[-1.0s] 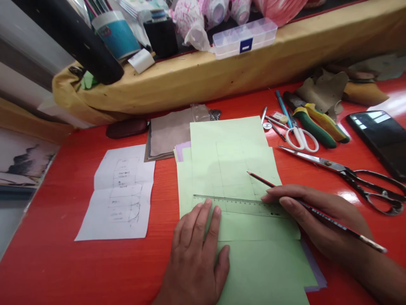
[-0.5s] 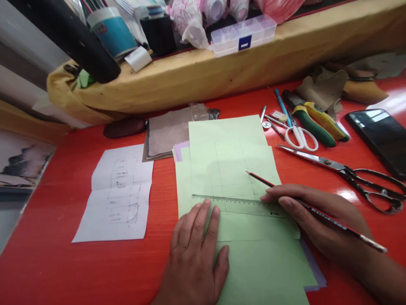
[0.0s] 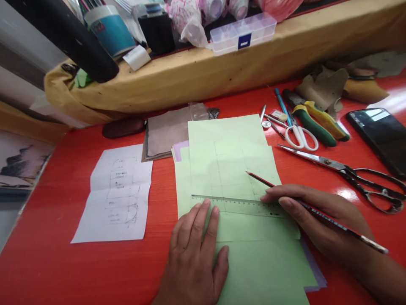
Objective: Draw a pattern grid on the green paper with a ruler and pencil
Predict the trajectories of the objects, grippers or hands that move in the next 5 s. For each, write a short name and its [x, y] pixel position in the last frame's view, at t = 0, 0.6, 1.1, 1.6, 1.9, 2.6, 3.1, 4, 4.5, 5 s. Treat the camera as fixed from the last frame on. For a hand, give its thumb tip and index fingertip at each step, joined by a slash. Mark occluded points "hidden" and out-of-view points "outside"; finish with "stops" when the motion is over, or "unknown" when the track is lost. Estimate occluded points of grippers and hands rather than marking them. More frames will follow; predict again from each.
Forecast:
red pencil with eraser: [315, 211] [314, 210] [314, 210] [313, 210] [315, 209] [310, 214] [255, 203] [250, 202] [271, 206] [285, 206]
clear plastic ruler: [236, 206] [237, 206] [236, 206] [236, 206] [236, 206] [235, 207] [228, 205] [227, 205] [233, 206] [234, 207]
right hand: [277, 196]/[265, 196] [277, 197]/[265, 196] [277, 197]/[264, 196] [277, 196]/[264, 197] [279, 196]/[267, 195] [290, 202]/[263, 216] [231, 195]/[228, 209] [226, 197]/[226, 214] [247, 196]/[243, 214] [259, 193]/[251, 210]

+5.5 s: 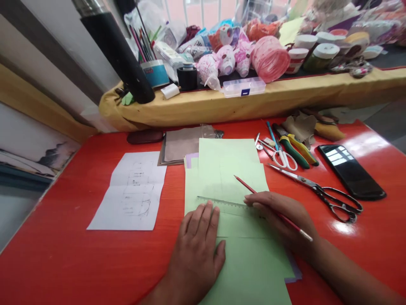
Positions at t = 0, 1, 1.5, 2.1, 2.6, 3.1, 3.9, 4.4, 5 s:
red pencil with eraser: [271, 207] [260, 196] [261, 192] [261, 190] [262, 191] stops
clear plastic ruler: [231, 207] [228, 203] [226, 197] stops
right hand: [257, 203]/[246, 201] [251, 201]/[241, 194] [252, 195]/[243, 189] [252, 194]/[244, 188] stops

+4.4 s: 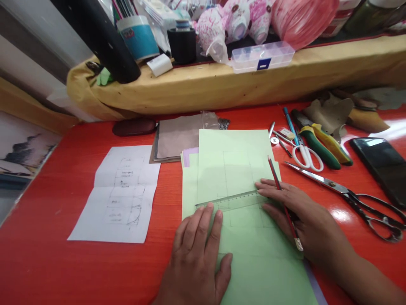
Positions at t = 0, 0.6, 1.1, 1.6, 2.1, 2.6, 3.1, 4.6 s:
red pencil with eraser: [284, 201] [286, 203] [302, 204] [259, 201] [245, 194] [244, 196] [258, 194] [276, 190]
clear plastic ruler: [235, 201] [235, 202] [236, 202] [232, 206] [225, 205] [224, 207] [231, 204] [233, 206]
left hand: [222, 247]/[221, 213] [228, 250]/[222, 216] stops
right hand: [267, 203]/[257, 193] [268, 203]/[259, 193] [281, 200]/[267, 189] [242, 193]/[231, 208] [227, 189]/[223, 204] [225, 190]/[223, 205] [238, 187]/[235, 204] [261, 179]/[250, 197]

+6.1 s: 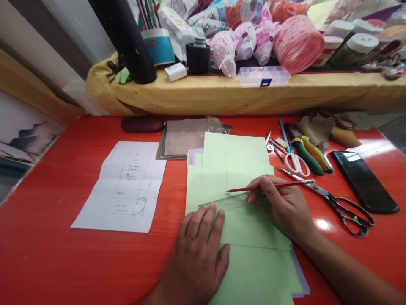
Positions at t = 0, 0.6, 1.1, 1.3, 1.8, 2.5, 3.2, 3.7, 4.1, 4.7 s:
red pencil with eraser: [270, 186] [271, 188] [279, 189] [281, 190] [275, 201] [275, 194] [263, 209] [235, 225] [255, 229] [286, 223]
clear plastic ruler: [233, 202] [233, 202] [235, 203] [235, 206] [238, 213] [247, 240] [253, 258] [253, 258] [253, 258] [239, 240]
left hand: [228, 240]/[226, 212] [228, 240]/[226, 213] [225, 240]/[225, 214] [224, 240]/[225, 215] [223, 242]/[226, 220] [223, 247]/[227, 240] [254, 297]/[245, 265] [244, 274]/[241, 289] [237, 267]/[231, 268] [228, 247]/[223, 218]
right hand: [260, 175]/[248, 190] [261, 176]/[249, 193] [270, 177]/[255, 190] [271, 180]/[256, 187] [262, 198]/[250, 190] [263, 193]/[252, 182] [251, 216]/[236, 207] [236, 255]/[212, 253] [234, 266]/[221, 256] [252, 209]/[245, 217]

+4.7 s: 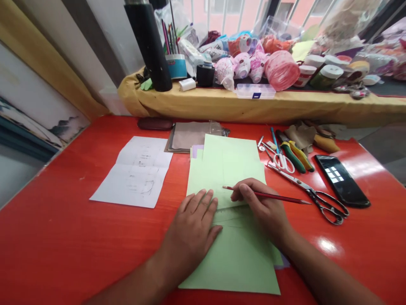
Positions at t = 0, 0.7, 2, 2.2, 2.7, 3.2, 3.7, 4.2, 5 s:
red pencil with eraser: [266, 195] [259, 188] [255, 188] [256, 188] [255, 188] [255, 189] [258, 188] [252, 189] [245, 195]
clear plastic ruler: [230, 211] [225, 198] [221, 199] [220, 199] [221, 198] [221, 198] [222, 198] [220, 198] [218, 198]
right hand: [241, 184]/[236, 194] [233, 177]/[232, 191] [227, 177]/[227, 191] [228, 176]/[229, 192] [227, 178]/[227, 192] [227, 178]/[228, 193] [229, 177]/[229, 192] [223, 179]/[224, 192] [217, 183]/[218, 194]

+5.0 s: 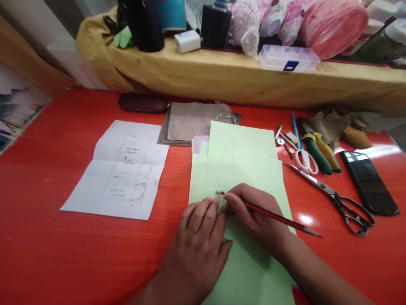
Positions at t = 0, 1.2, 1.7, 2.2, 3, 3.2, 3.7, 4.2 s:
red pencil with eraser: [268, 213] [295, 209] [282, 213] [289, 214] [297, 199] [305, 198] [306, 195] [305, 187]
clear plastic ruler: [232, 219] [235, 218] [235, 217] [235, 218] [241, 220] [240, 225] [239, 198] [242, 216]
left hand: [231, 236]/[227, 208] [231, 235]/[228, 209] [230, 236]/[228, 209] [231, 235]/[228, 208] [230, 242]/[230, 215] [254, 258]/[256, 223] [220, 215]/[222, 192] [215, 242]/[223, 223]
right hand: [228, 194]/[228, 205] [254, 189]/[250, 204] [241, 194]/[239, 204] [245, 191]/[243, 204] [263, 183]/[256, 191] [273, 183]/[260, 191] [289, 183]/[267, 187] [294, 174]/[268, 187]

